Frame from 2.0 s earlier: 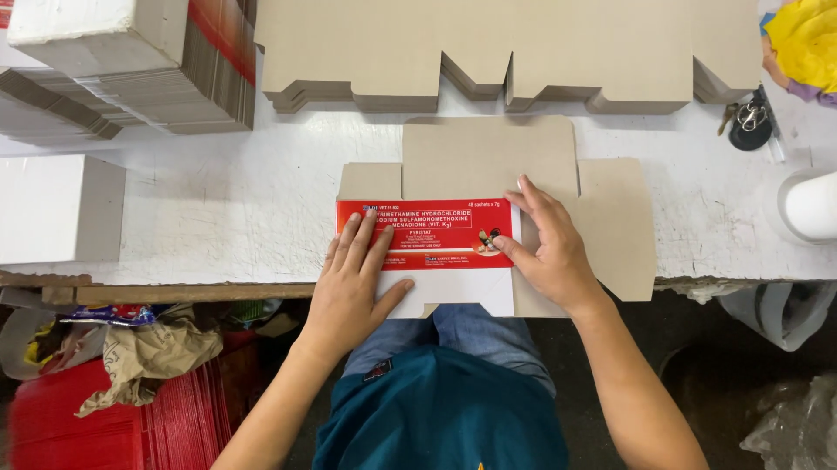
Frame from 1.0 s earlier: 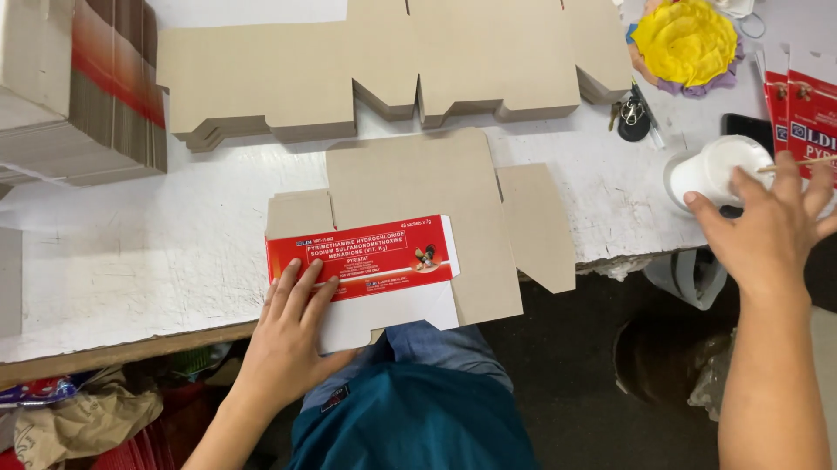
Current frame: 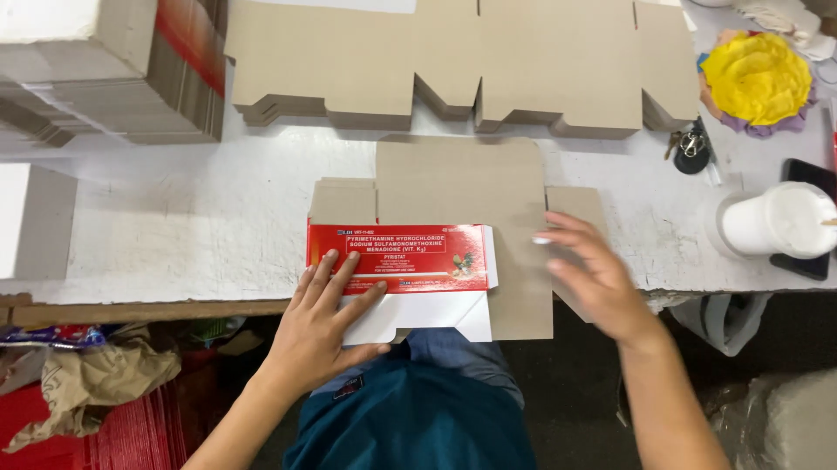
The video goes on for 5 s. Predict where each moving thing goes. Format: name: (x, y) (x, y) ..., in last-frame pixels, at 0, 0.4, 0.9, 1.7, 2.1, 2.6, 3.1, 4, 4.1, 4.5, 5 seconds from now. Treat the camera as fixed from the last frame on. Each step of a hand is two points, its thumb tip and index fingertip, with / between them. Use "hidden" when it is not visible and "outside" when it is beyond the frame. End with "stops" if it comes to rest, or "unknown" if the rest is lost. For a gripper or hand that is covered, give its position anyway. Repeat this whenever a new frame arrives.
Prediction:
red and white printed carton blank: (490, 52) (490, 52) (490, 52) (490, 52) (490, 52) (490, 52) (487, 35) (407, 252) (410, 252) (406, 250) (434, 241)
left hand: (391, 353)/(382, 284) (389, 353)/(379, 286) (388, 351)/(379, 285) (382, 359)/(375, 286) (386, 361)/(373, 284) (495, 312)/(490, 255) (494, 308)/(490, 254) (468, 301)/(468, 284) (468, 301)/(471, 289) (311, 302)/(318, 280) (363, 299)/(346, 246)
right hand: (561, 263)/(544, 239) (504, 253)/(488, 239) (511, 284)/(488, 274) (496, 274)/(512, 222) (494, 275)/(511, 224) (507, 244)/(546, 177) (504, 81)/(506, 17) (466, 269)/(478, 213) (463, 265)/(473, 211) (465, 260)/(480, 210) (506, 238)/(533, 184)

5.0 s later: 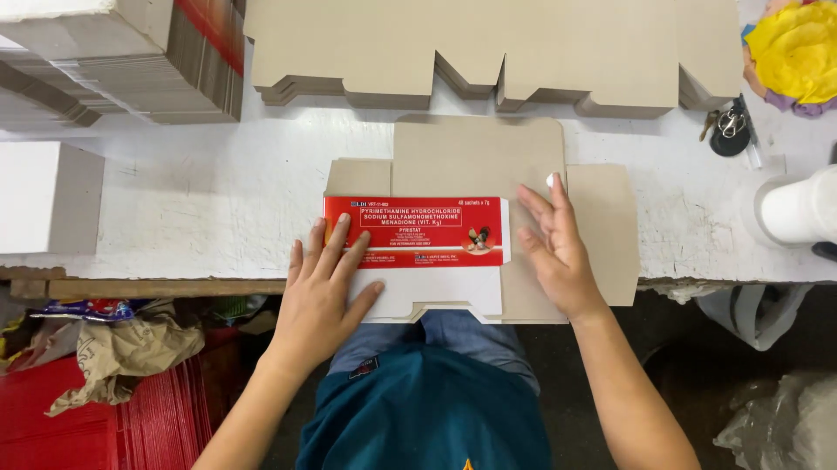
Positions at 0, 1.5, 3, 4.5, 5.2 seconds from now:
left hand: (379, 286)/(363, 232) (381, 347)/(366, 264) (380, 354)/(364, 263) (506, 309)/(500, 253) (512, 300)/(505, 250)
right hand: (526, 229)/(556, 174) (528, 244)/(505, 228) (597, 271)/(631, 212) (511, 254)/(533, 203) (549, 58)/outside

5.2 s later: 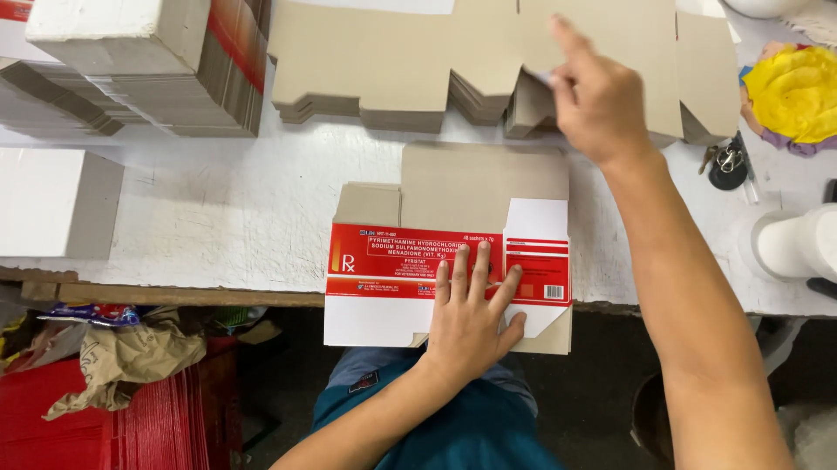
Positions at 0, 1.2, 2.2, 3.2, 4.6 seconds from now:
red and white printed carton blank: (454, 255) (423, 201) hidden hidden hidden
red and white printed carton blank: (530, 55) (468, 287) (444, 263) (461, 254) (456, 255)
left hand: (521, 317)/(515, 268) (453, 311)/(449, 279) (476, 322)/(481, 296) (400, 306)/(390, 255) (408, 365)/(392, 285)
right hand: (561, 86)/(564, 22) (512, 80)/(559, 28) (505, 263)/(520, 214) (502, 273)/(535, 199) (800, 263)/outside

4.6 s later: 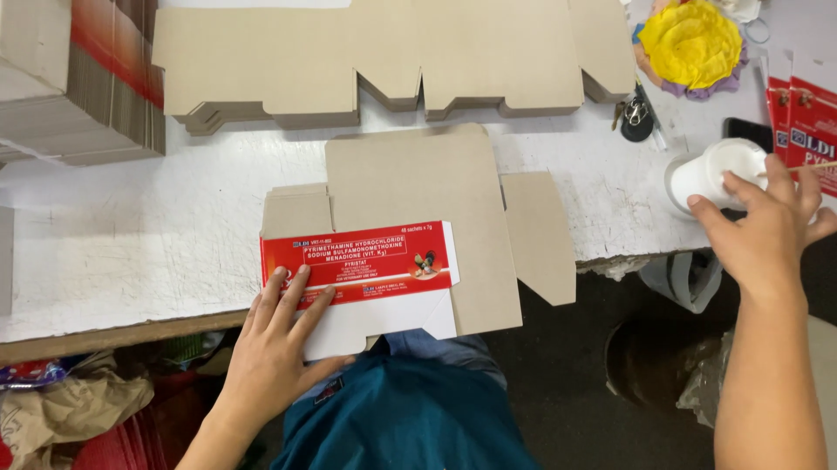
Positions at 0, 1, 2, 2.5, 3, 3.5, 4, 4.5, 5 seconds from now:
red and white printed carton blank: (396, 245) (402, 254) (398, 251) (398, 250) (395, 251) (393, 249) (396, 249) (354, 194) hidden
red and white printed carton blank: (432, 42) (432, 42) (432, 42) (432, 42) (432, 42) (432, 42) (437, 43) (397, 276) (371, 256)
left hand: (355, 363)/(329, 285) (352, 366)/(332, 295) (351, 367)/(330, 295) (350, 369)/(330, 297) (351, 370)/(326, 296) (462, 303)/(453, 249) (463, 306)/(456, 255) (470, 314)/(462, 275) (412, 300)/(413, 279)
right hand: (699, 212)/(738, 192) (463, 250)/(447, 235) (550, 253)/(571, 204) (463, 266)/(479, 215) (460, 263)/(476, 212) (468, 243)/(486, 185) (450, 97)/(443, 36) (442, 335)/(427, 295) (431, 271)/(441, 216)

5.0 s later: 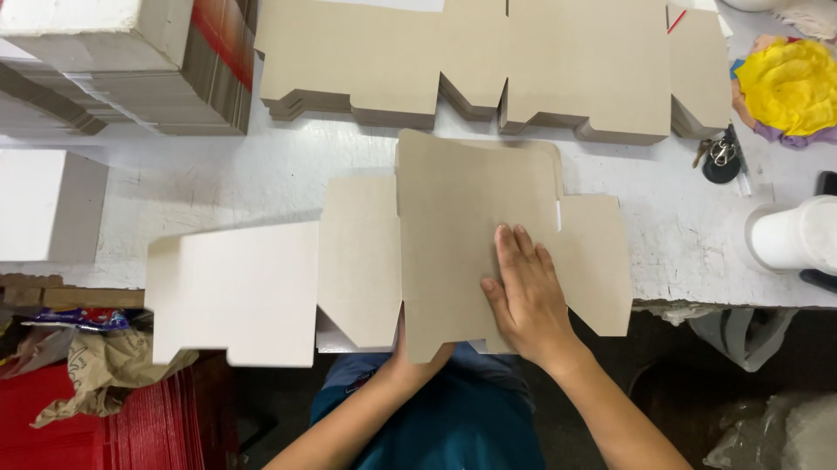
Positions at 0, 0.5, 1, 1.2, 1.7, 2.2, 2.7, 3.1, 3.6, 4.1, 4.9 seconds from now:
red and white printed carton blank: (426, 257) (421, 255) (453, 247) (453, 249) (444, 262) (447, 267) (445, 263) (439, 263) (440, 259) stops
left hand: (461, 305)/(465, 285) (332, 305)/(333, 286) (385, 303)/(369, 246) (385, 308)/(369, 250) (392, 375)/(374, 281) (390, 376)/(378, 295) (391, 376)/(378, 292) (389, 375)/(376, 289) (387, 376)/(373, 290) (392, 376)/(375, 281) (513, 320)/(508, 263)
right hand: (485, 279)/(502, 226) (484, 273)/(515, 219) (503, 267)/(539, 202) (498, 274)/(533, 205) (522, 281)/(532, 223) (528, 269)/(504, 252) (572, 311)/(556, 288) (543, 296)/(569, 236) (513, 283)/(536, 234) (514, 280)/(536, 230) (515, 136)/(537, 45)

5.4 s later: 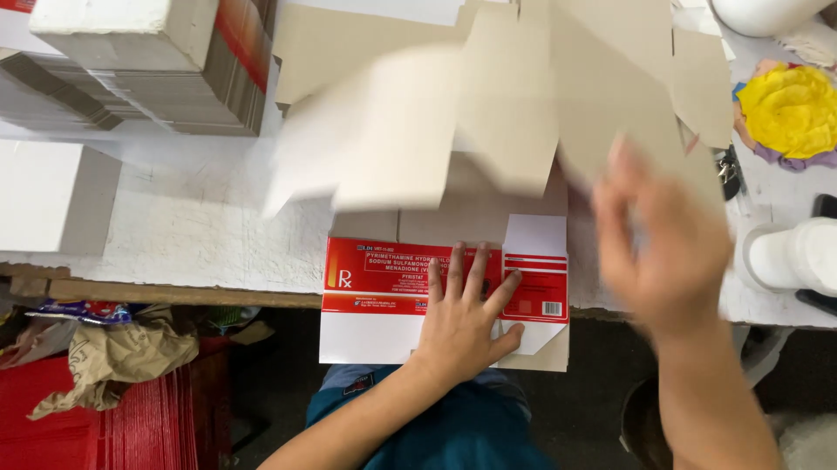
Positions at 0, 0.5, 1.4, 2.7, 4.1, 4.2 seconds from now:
red and white printed carton blank: (451, 268) (387, 197) hidden hidden hidden hidden
red and white printed carton blank: (556, 131) (451, 279) (462, 268) (468, 268) (457, 275) (456, 274)
left hand: (521, 329)/(515, 271) (494, 322)/(490, 286) (395, 316)/(384, 258) (398, 388)/(391, 282) (399, 390)/(391, 301) (398, 391)/(390, 303)
right hand: (596, 196)/(606, 165) (514, 297)/(534, 243) (542, 266)/(560, 215) (794, 277)/outside (538, 284)/(524, 265) (529, 278)/(514, 261)

